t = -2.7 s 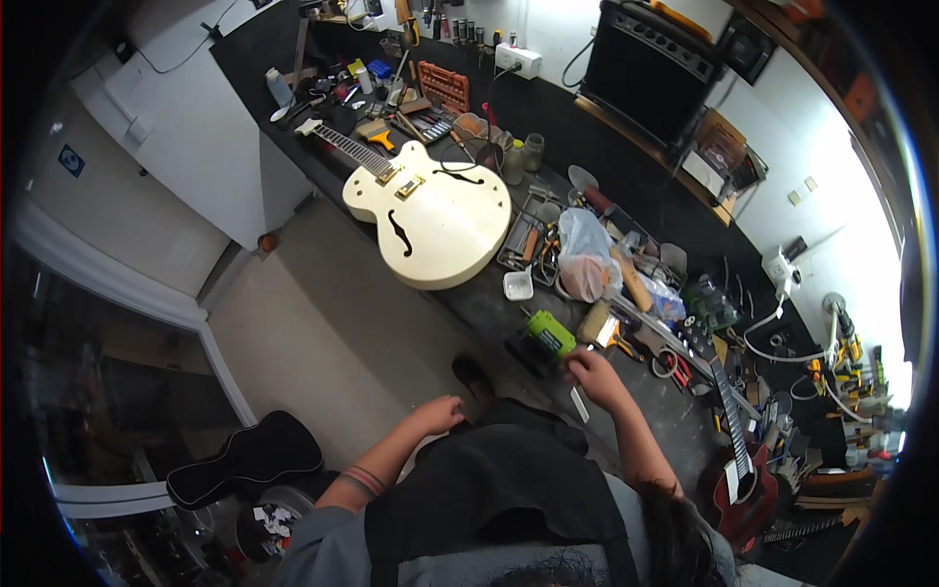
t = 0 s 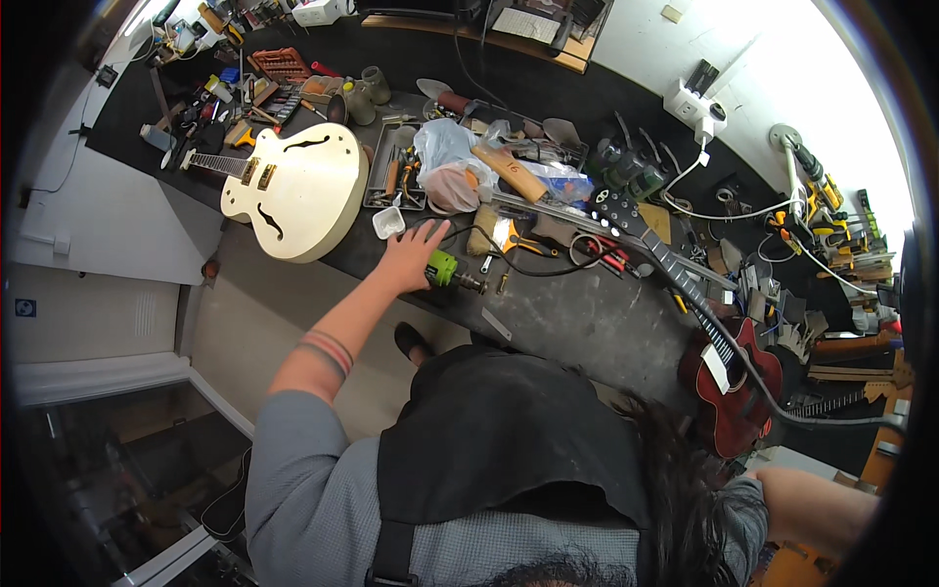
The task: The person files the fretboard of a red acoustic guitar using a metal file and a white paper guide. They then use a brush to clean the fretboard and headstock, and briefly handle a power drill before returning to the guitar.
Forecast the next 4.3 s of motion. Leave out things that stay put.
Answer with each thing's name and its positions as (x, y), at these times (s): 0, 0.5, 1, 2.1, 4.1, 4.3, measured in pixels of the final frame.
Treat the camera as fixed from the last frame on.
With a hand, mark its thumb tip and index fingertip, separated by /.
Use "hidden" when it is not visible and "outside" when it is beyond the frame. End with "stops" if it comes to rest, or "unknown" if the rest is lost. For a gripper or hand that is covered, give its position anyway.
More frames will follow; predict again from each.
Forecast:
green power drill with black base and sanding disc: (443, 270) (443, 269) (334, 327) (255, 553) (258, 546) (253, 537)
left hand: (424, 277)/(449, 221) (421, 281)/(434, 252) (342, 346)/(306, 327) (245, 553)/(250, 556) (260, 556)/(257, 556) (252, 539)/(254, 546)

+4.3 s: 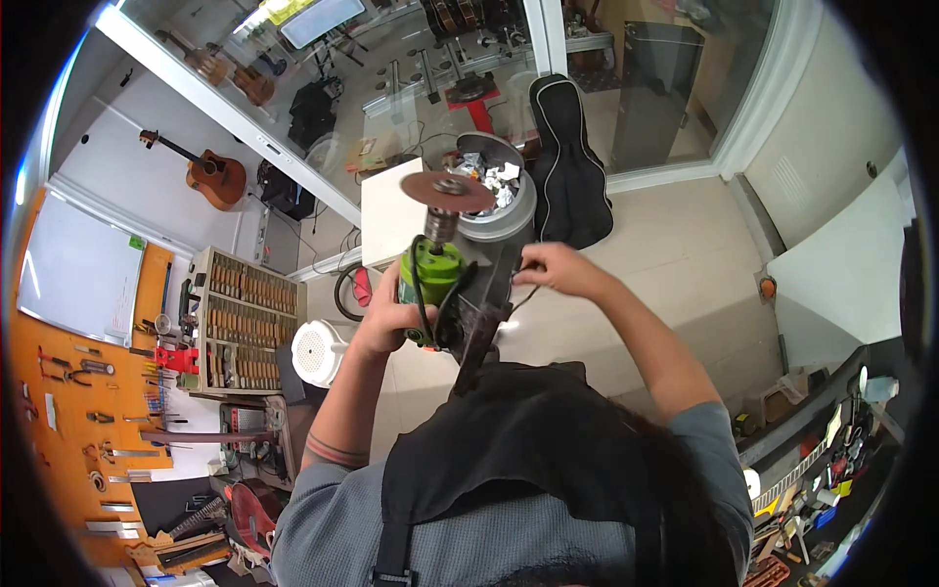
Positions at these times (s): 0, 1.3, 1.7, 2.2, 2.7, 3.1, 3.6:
green power drill with black base and sanding disc: (443, 283) (452, 268) (441, 264) (398, 201) (394, 193) (391, 201) (384, 185)
left hand: (428, 313)/(439, 256) (419, 260)/(453, 249) (415, 264)/(438, 256) (396, 213)/(391, 196) (385, 206)/(390, 185) (381, 210)/(389, 189) (387, 225)/(377, 201)
right hand: (517, 280)/(526, 275) (536, 265)/(544, 262) (497, 222)/(509, 217) (442, 153)/(430, 145) (345, 102)/(346, 96) (386, 74)/(387, 86) (665, 320)/(666, 329)

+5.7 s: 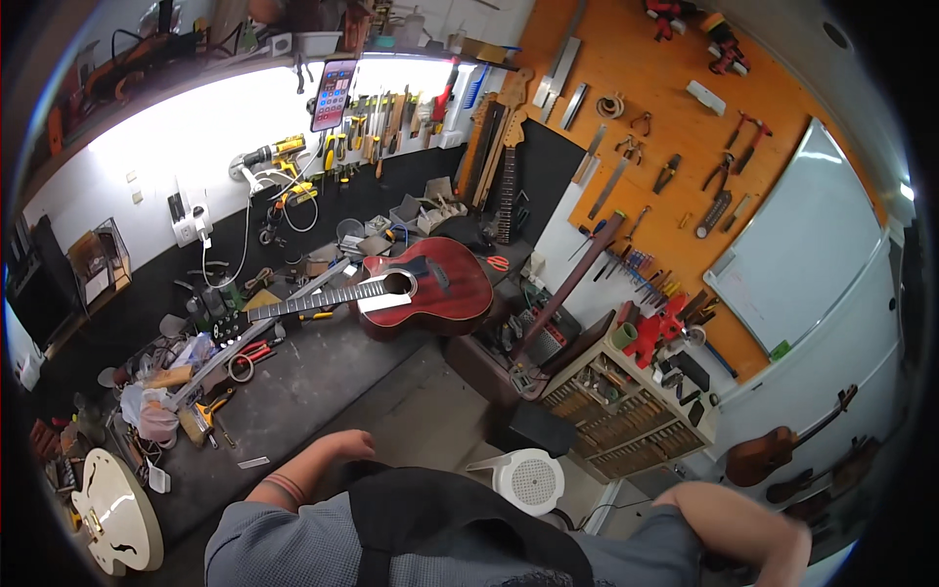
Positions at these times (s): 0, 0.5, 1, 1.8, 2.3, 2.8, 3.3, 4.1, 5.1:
red acoustic guitar: (415, 286) (415, 286) (415, 282) (412, 296) (418, 292) (432, 290) (455, 318) (437, 351) (480, 378)
left hand: (374, 455)/(374, 449) (361, 401)/(361, 395) (326, 372)/(321, 369) (304, 337)/(283, 339) (343, 407)/(329, 408) (285, 472)/(286, 480) (266, 461)/(264, 482) (286, 482)/(290, 489) (308, 383)/(289, 363)

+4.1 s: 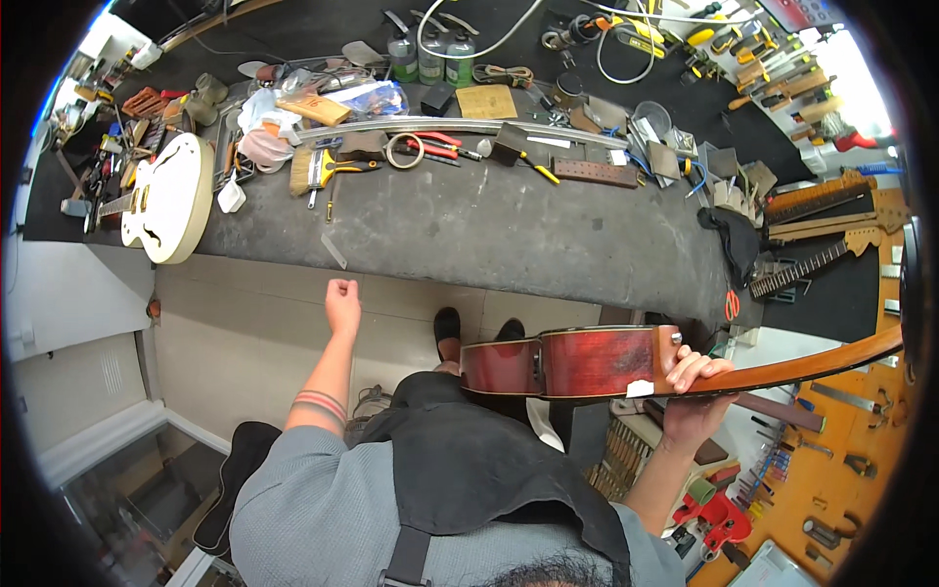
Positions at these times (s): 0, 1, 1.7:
red acoustic guitar: (602, 364) (602, 389) (641, 461)
left hand: (353, 280)/(350, 287) (460, 219)/(460, 183) (332, 187)/(338, 172)
right hand: (741, 394)/(706, 373) (783, 418)/(766, 405) (778, 495)/(768, 475)

